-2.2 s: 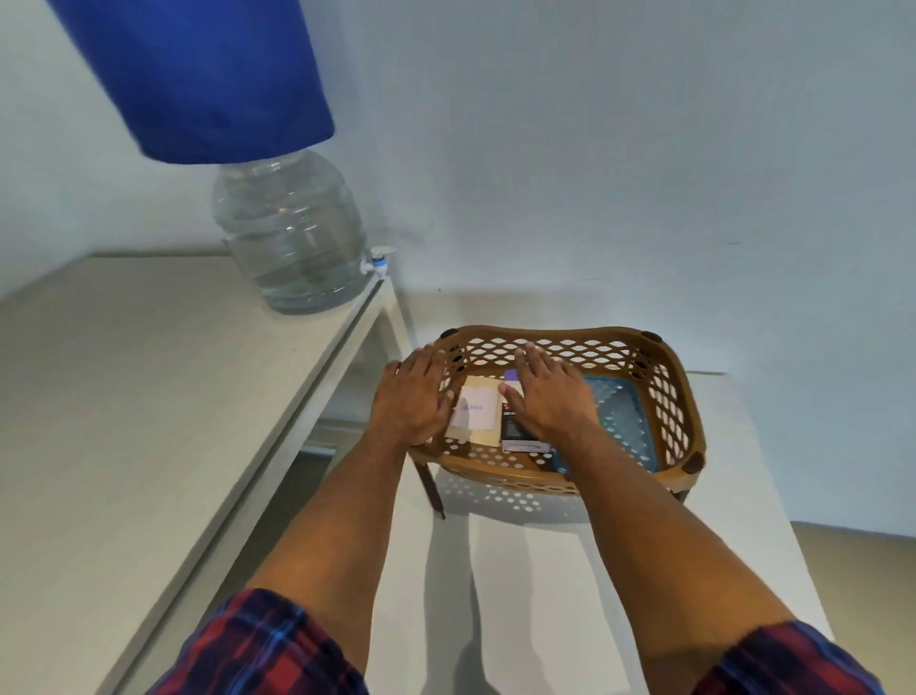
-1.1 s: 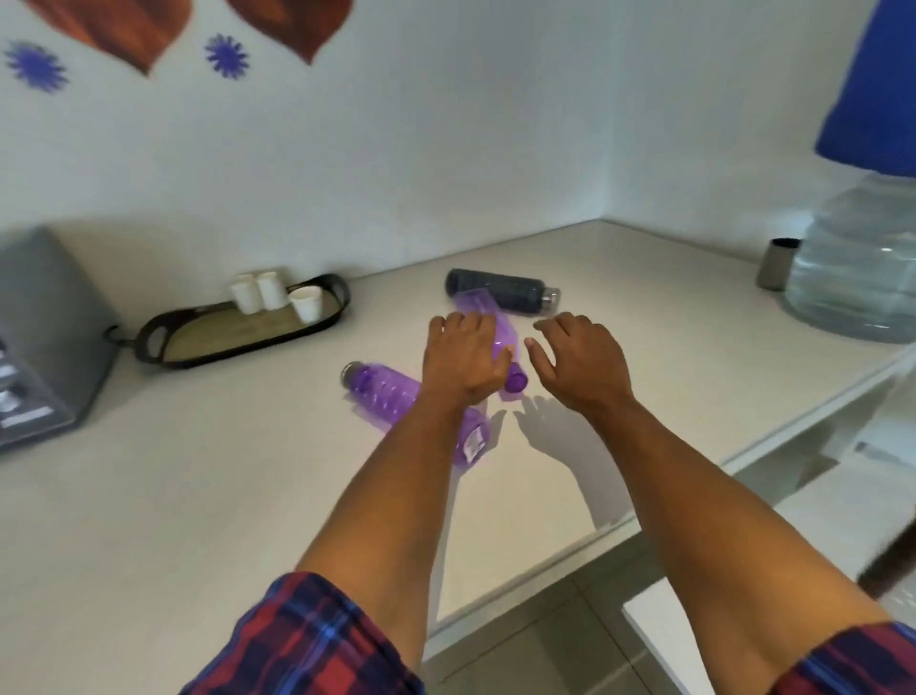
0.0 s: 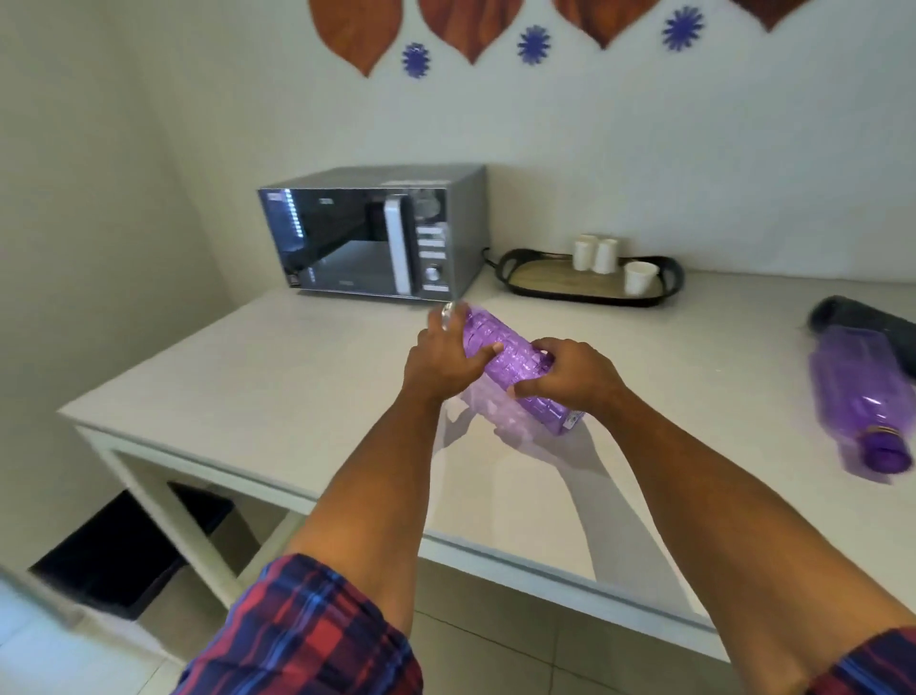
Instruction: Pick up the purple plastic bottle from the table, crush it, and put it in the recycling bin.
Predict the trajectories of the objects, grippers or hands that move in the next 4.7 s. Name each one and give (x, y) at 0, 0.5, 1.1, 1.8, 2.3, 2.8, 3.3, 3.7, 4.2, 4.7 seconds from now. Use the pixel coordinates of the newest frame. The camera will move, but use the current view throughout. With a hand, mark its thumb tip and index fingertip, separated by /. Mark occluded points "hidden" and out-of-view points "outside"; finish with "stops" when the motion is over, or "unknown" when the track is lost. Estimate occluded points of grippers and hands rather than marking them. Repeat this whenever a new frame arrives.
textured purple bottle with silver cap: (512, 367) (235, 358) outside outside outside outside (76, 519) (126, 556) (153, 592) (149, 605)
left hand: (492, 343)/(451, 305) (239, 336)/(233, 351) outside outside outside outside (57, 531)/(83, 512) (103, 568)/(128, 546) (135, 600)/(152, 593) (119, 554)/(136, 538)
right hand: (502, 386)/(519, 353) (219, 384)/(263, 349) outside/(14, 397) outside outside outside/(25, 474) (55, 525)/(98, 515) (113, 567)/(147, 554) (159, 592)/(179, 578) (139, 558)/(152, 545)

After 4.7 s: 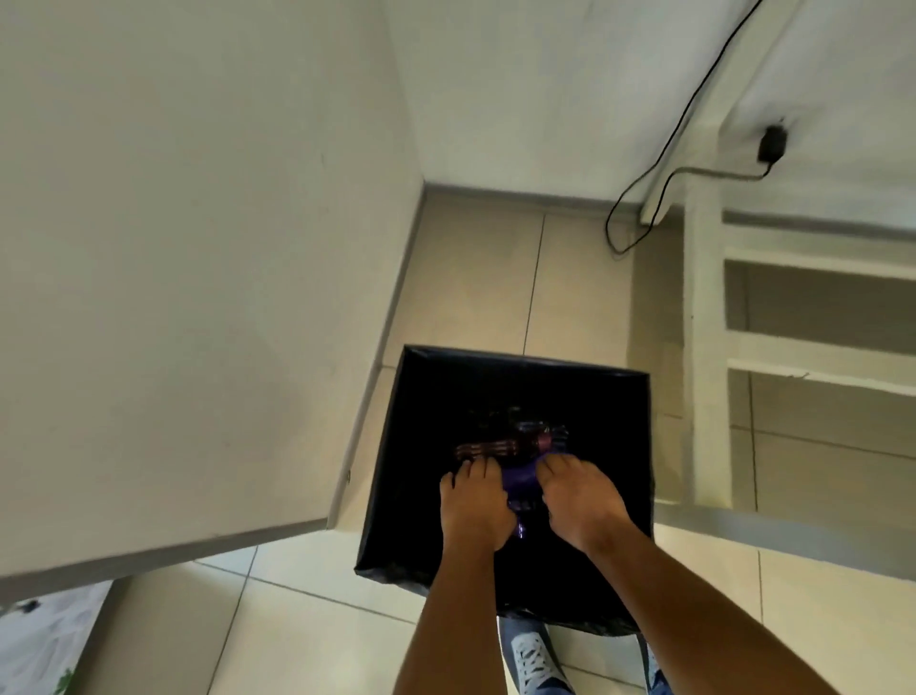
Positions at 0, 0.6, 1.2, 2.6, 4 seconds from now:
left hand: (505, 500)/(493, 457) (497, 358)/(459, 287) unknown
right hand: (556, 502)/(541, 467) (829, 310)/(767, 226) unknown

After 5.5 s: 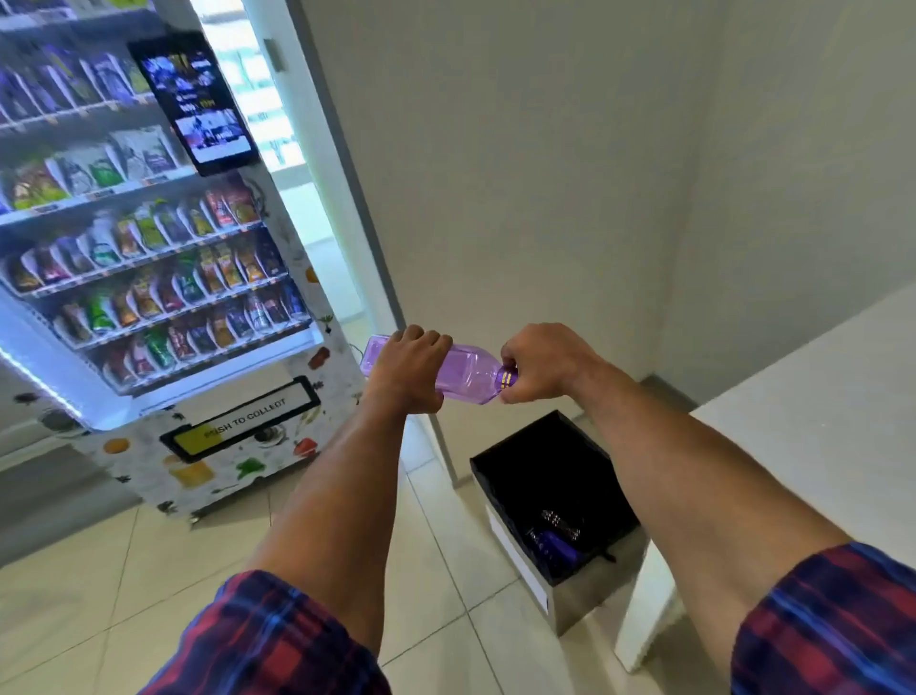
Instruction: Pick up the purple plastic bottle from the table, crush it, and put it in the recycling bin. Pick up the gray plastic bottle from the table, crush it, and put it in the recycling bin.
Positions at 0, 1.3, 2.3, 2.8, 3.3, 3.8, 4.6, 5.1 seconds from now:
smooth purple bottle with purple cap: (447, 370) (550, 487) hidden hidden hidden hidden hidden hidden
left hand: (440, 393)/(447, 354) (536, 508)/(546, 491) (546, 450)/(551, 434) (559, 333)/(560, 309) (776, 276)/(775, 215) unknown
right hand: (509, 398)/(520, 381) (555, 506)/(562, 511) (556, 464)/(576, 449) (598, 338)/(616, 304) (845, 314)/outside unknown

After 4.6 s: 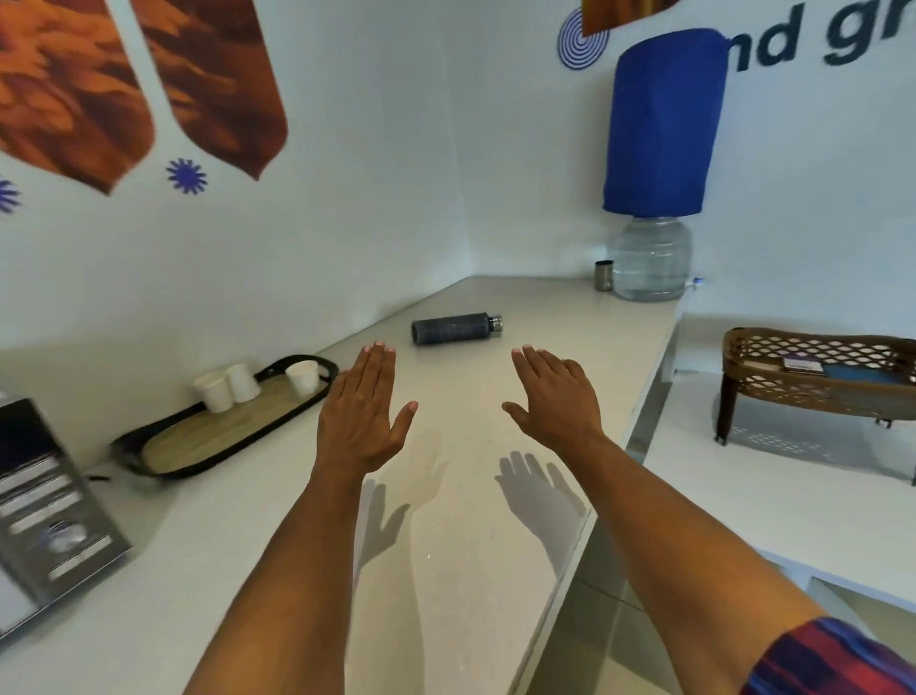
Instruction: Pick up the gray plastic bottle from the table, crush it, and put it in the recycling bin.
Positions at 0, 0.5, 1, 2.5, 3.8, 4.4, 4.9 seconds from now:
dark gray bottle with silver cap: (455, 328) (455, 328) (455, 328) (239, 436) hidden hidden hidden
left hand: (410, 401)/(384, 353) (448, 354)/(425, 323) (454, 343)/(437, 315) (256, 459)/(195, 429) unknown
right hand: (507, 400)/(522, 349) (499, 347)/(508, 313) (477, 335)/(478, 304) (291, 424)/(270, 400) unknown

